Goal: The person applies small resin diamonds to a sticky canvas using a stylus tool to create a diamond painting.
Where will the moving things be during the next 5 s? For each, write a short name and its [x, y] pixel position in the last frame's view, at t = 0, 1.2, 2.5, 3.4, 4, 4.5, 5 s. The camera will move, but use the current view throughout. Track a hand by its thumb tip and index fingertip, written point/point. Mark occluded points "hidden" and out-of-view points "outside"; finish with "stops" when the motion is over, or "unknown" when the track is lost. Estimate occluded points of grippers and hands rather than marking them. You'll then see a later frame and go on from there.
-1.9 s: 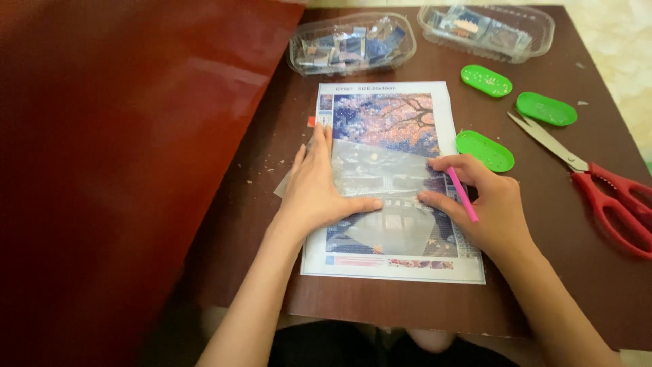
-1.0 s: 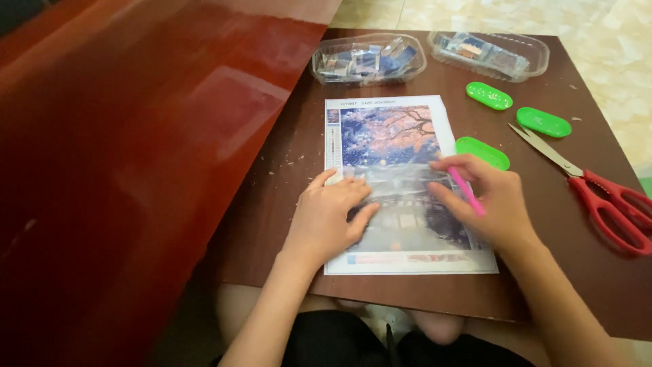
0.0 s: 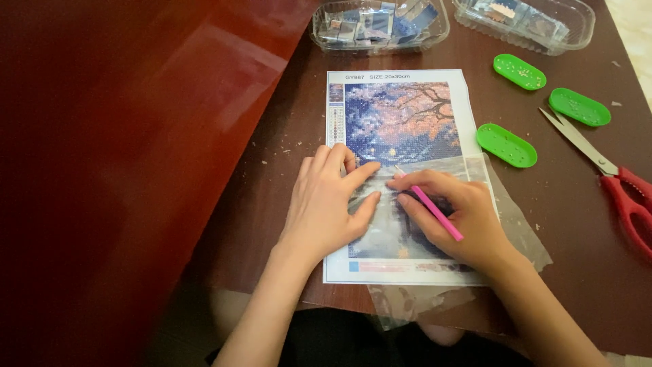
diamond painting canvas: [402, 169] [402, 169] [413, 174] [470, 61] [414, 63] [420, 99] [469, 128]
clear plastic cover film: [443, 240] [440, 241] [440, 234] [472, 133] [434, 144] [464, 157] [479, 213]
pink stylus pen: [434, 210] [446, 213] [462, 196] [531, 124] [590, 62] outside outside
left hand: [374, 197]/[375, 172] [320, 169]/[320, 146] [387, 176]/[363, 141] [393, 92]/outside [359, 124]/outside [369, 133]/[313, 18] [418, 182]/[384, 44]
right hand: [403, 198]/[394, 190] [411, 197]/[412, 198] [419, 185]/[418, 181] [601, 60]/[548, 58] [517, 72]/[553, 4] outside outside/[608, 93]

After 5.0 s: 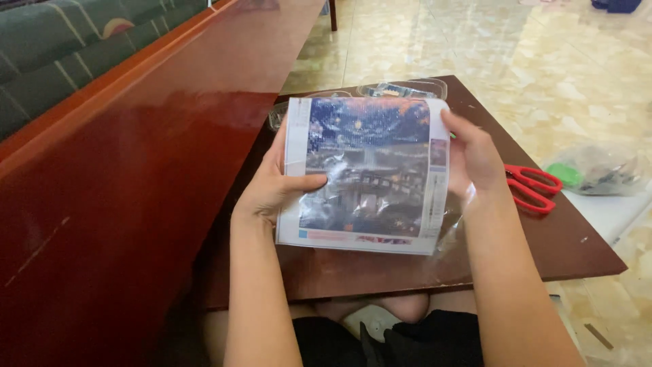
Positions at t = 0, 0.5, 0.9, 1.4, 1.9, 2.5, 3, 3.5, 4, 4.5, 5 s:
diamond painting canvas: [365, 153] [360, 168] [364, 173] [366, 173] [368, 174] [364, 179] [365, 179] [332, 200] [330, 209] [336, 212] [335, 211]
clear plastic cover film: [375, 199] [369, 206] [360, 214] [359, 213] [361, 213] [360, 214] [360, 215] [343, 234] [346, 241] [351, 245] [350, 246]
pink stylus pen: [468, 127] [450, 134] [457, 129] [459, 132] [461, 131] [463, 132] [464, 132] [403, 137] [460, 125] [435, 124] [437, 123]
left hand: [329, 183]/[292, 107] [324, 194]/[297, 124] [322, 209]/[300, 134] [324, 208]/[302, 133] [323, 206]/[317, 146] [324, 203]/[318, 150] [326, 205]/[311, 133] [287, 189]/[286, 163] [282, 181]/[289, 173] [289, 185]/[288, 176] [288, 187]/[287, 175]
right hand: [451, 111]/[430, 118] [423, 134]/[432, 104] [431, 130]/[446, 96] [432, 132]/[451, 97] [435, 133]/[455, 97] [431, 128]/[446, 97] [434, 131]/[448, 100] [377, 144]/[383, 118] [450, 122]/[442, 130] [424, 123]/[419, 135] [427, 122]/[420, 135]

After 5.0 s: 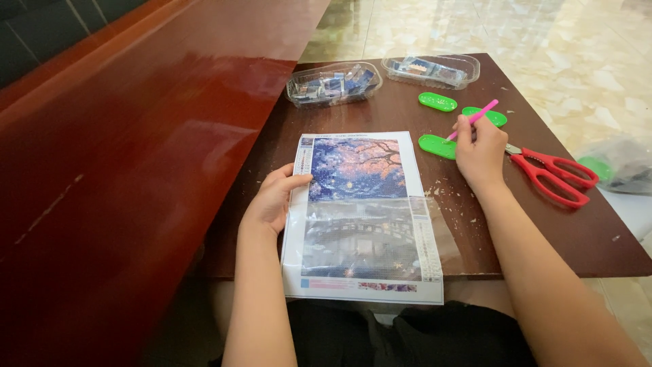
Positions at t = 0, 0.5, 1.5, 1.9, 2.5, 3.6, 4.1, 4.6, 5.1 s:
clear plastic cover film: [373, 243] [372, 241] [362, 246] [362, 246] [360, 247] [361, 245] [363, 246] [369, 245] [369, 245]
pink stylus pen: [474, 118] [415, 132] [365, 166] [364, 166] [356, 172] [360, 171] [369, 172] [445, 157] [450, 167]
left hand: [312, 178]/[311, 166] [314, 182]/[307, 154] [313, 187]/[304, 147] [313, 187]/[305, 147] [314, 187]/[306, 148] [315, 187]/[315, 158] [311, 181]/[318, 163] [304, 166]/[311, 160] [304, 167]/[308, 157]
right hand: [463, 116]/[454, 130] [397, 128]/[388, 135] [351, 163]/[345, 173] [349, 163]/[344, 174] [338, 170]/[338, 182] [342, 167]/[339, 178] [349, 165]/[344, 174] [430, 143]/[422, 146] [435, 165]/[431, 155]

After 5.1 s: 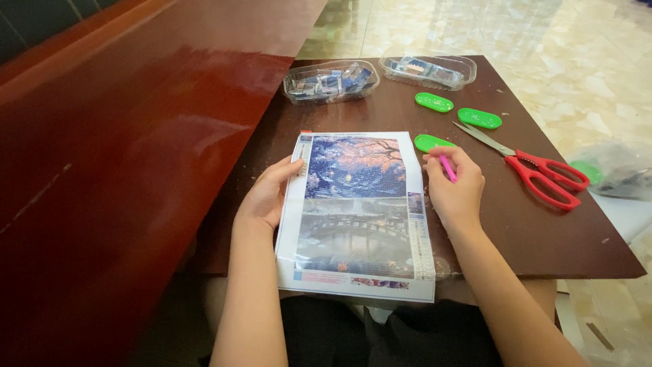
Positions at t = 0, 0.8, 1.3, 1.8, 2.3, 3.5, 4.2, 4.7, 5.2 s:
pink stylus pen: [446, 166] [452, 158] [460, 159] [458, 160] stops
left hand: [300, 163]/[305, 154] [308, 176]/[306, 136] stops
right hand: [432, 164]/[428, 154] [422, 159]/[440, 140] [434, 153]/[451, 141] [435, 150]/[449, 142] stops

